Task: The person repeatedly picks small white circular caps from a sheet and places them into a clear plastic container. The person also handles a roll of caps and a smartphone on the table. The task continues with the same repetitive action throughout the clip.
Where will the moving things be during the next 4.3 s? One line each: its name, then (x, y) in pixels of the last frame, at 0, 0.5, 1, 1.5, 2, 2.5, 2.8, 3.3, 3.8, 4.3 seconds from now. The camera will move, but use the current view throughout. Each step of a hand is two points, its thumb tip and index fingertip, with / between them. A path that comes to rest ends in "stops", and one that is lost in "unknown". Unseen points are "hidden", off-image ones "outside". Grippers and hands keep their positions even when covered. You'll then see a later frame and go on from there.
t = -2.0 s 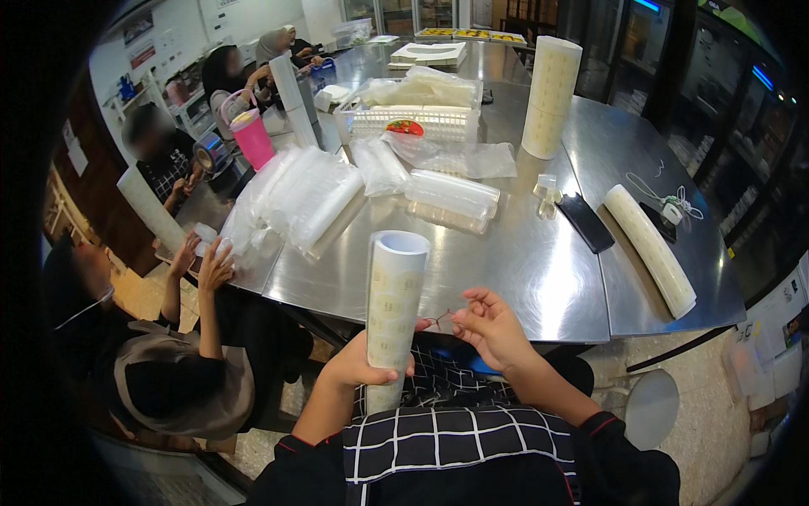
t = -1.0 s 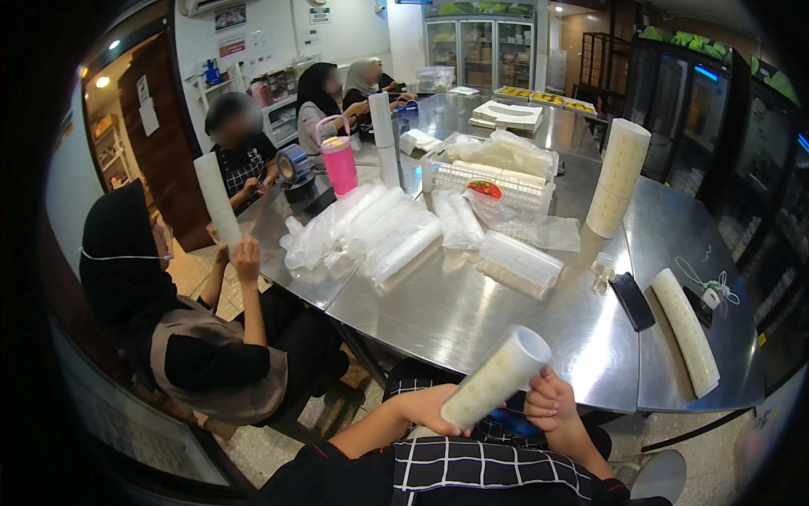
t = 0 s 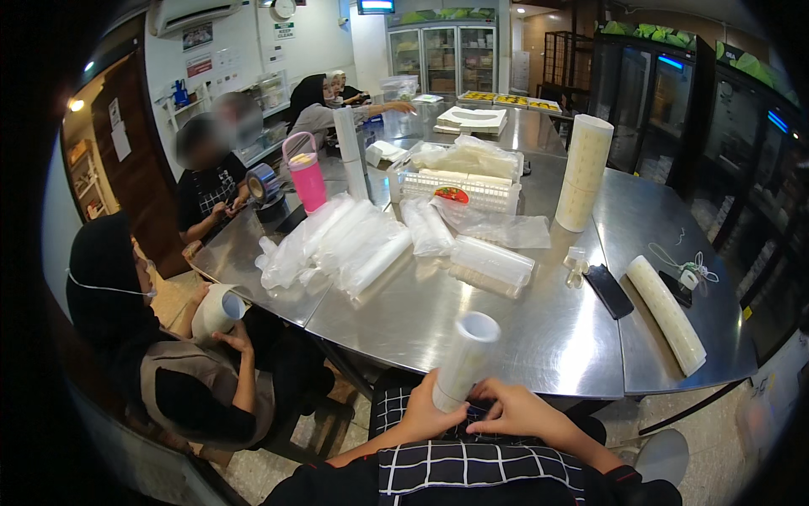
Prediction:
narrow tight roll of patterned sheets: (460, 364) (465, 362) (464, 375) (472, 388) (517, 285) (520, 275) (527, 271) (532, 274) stops
thin rubber band: hidden (456, 375) (487, 369) (499, 380) (520, 276) (516, 276) hidden hidden hidden hidden
left hand: (466, 407)/(450, 372) (460, 397)/(442, 362) (442, 396)/(443, 366) (455, 411)/(457, 379) (526, 329)/(511, 284) (534, 323)/(520, 285) (535, 332)/(522, 296) (532, 342)/(519, 314) (532, 344)/(521, 310) (532, 349)/(521, 316)
right hand: (468, 431)/(476, 394) (543, 360)/(509, 335) (510, 372)/(511, 338) (504, 367)/(510, 352) (502, 238)/(520, 142) (564, 227)/(569, 166) (526, 280)/(529, 248) (528, 288)/(534, 260) (531, 292)/(537, 268) (531, 295)/(550, 260)

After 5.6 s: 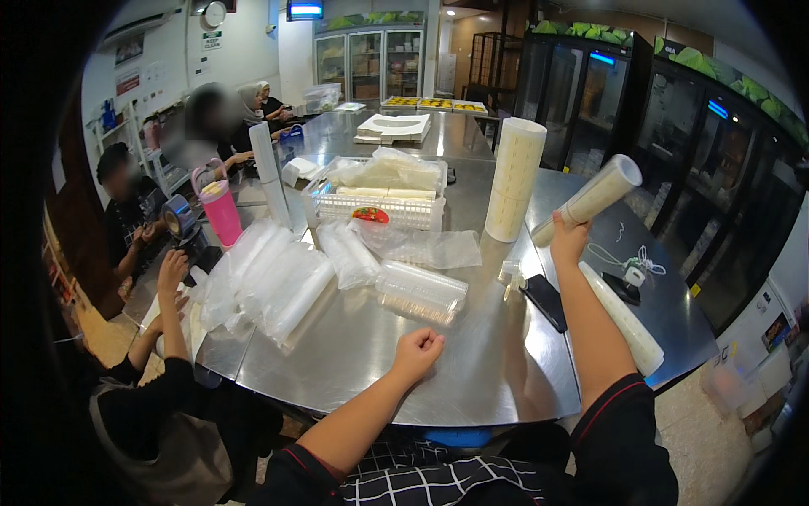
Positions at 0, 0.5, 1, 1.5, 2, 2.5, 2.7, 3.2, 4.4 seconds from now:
narrow tight roll of patterned sheets: (584, 202) (545, 199) stops
loosely curled patterned sheet: (624, 321) (624, 321) (624, 321) (624, 321) (617, 353) (513, 385) (510, 388) (552, 376) hidden
small clear plastic container: (511, 277) (511, 277) (499, 265) (478, 268) (478, 268) (478, 268) (478, 268) (478, 268) hidden
left hand: (443, 340)/(436, 349) (440, 344)/(433, 356) (436, 339)/(429, 351) (433, 340)/(428, 348) (436, 342)/(430, 349) (503, 410)/(498, 381) (477, 423)/(486, 384) (447, 448)/(488, 403) (526, 478)/(570, 448)
right hand: (551, 213)/(579, 208) (524, 220)/(553, 212) (503, 278)/(512, 263) (533, 303)/(555, 277) (611, 385)/(631, 351) (519, 430)/(535, 385) (526, 419)/(534, 381) (561, 393)/(619, 353) (600, 385)/(612, 369)

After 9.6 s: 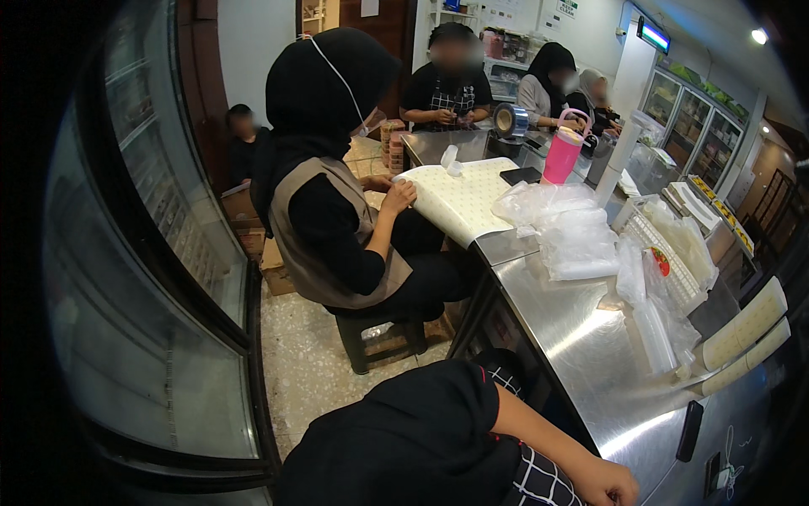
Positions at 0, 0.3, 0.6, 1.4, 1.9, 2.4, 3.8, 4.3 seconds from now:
loosely curled patterned sheet: hidden hidden hidden (758, 383) (659, 422) (641, 413) (605, 434) (599, 430)
left hand: outside outside outside (705, 415)/(718, 409) (578, 472)/(608, 477) (553, 472)/(563, 467) (584, 424)/(606, 404) (586, 426)/(604, 405)

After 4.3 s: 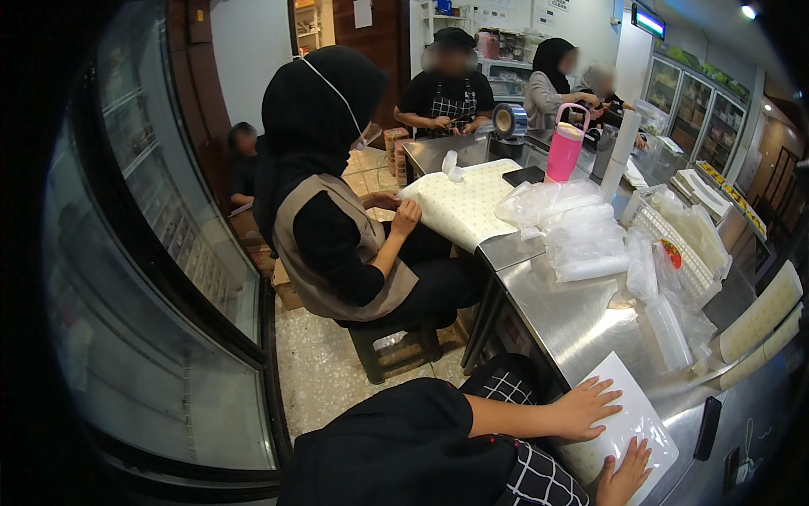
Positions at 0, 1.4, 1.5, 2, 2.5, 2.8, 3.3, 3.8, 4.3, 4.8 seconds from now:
loosely curled patterned sheet: (613, 433) (609, 437) (608, 435) (622, 409) (633, 409) (630, 418) (625, 418) (634, 411) (638, 416) (639, 416)
left hand: (599, 429)/(618, 406) (607, 439)/(628, 406) (607, 440)/(628, 407) (622, 425)/(639, 394) (635, 412)/(653, 388) (621, 413)/(640, 387) (628, 407)/(644, 373) (636, 389)/(649, 360) (636, 384)/(649, 356) (637, 375)/(651, 352)
right hand: (608, 459)/(635, 440) (626, 435)/(649, 421) (632, 437)/(656, 423) (642, 430)/(661, 424) (631, 436)/(645, 427) (633, 426)/(643, 420) (641, 396)/(658, 389) (656, 381)/(672, 374) (700, 413)/(717, 413) (699, 429)/(714, 428)

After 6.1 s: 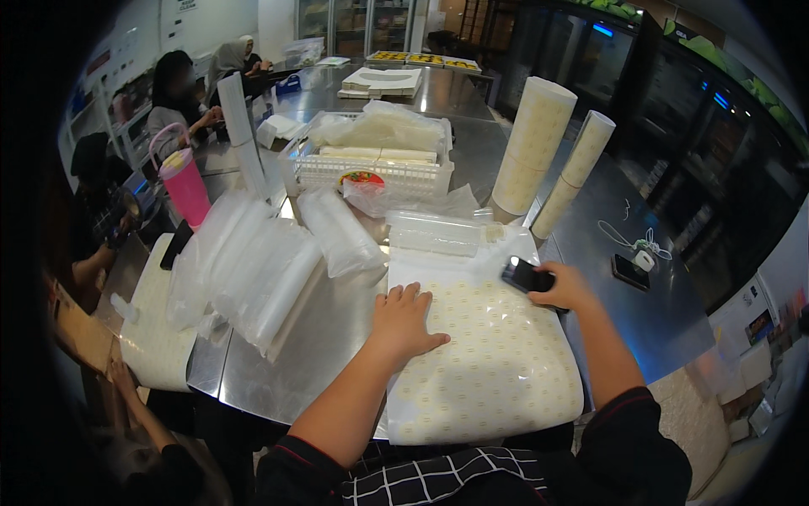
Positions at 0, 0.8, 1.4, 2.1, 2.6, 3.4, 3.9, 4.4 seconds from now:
loosely curled patterned sheet: (480, 348) (465, 349) (490, 383) (535, 381) (566, 393) (561, 353) (546, 342) (460, 379)
black smartphone: (533, 281) (583, 289) (583, 289) (583, 289) (583, 289) hidden hidden hidden
left hand: (444, 341)/(426, 295) (440, 385)/(428, 331) (453, 390)/(449, 352) (462, 437)/(464, 406) (496, 450)/(502, 401) (426, 336)/(420, 357) (390, 323)/(441, 318) (367, 375)/(383, 319)
right hand: (533, 298)/(540, 272) (459, 248)/(456, 222) (517, 344)/(533, 304) (624, 340)/(622, 324) (610, 409)/(617, 400) (610, 426)/(594, 402) (601, 419)/(579, 396) (601, 412)/(575, 391)

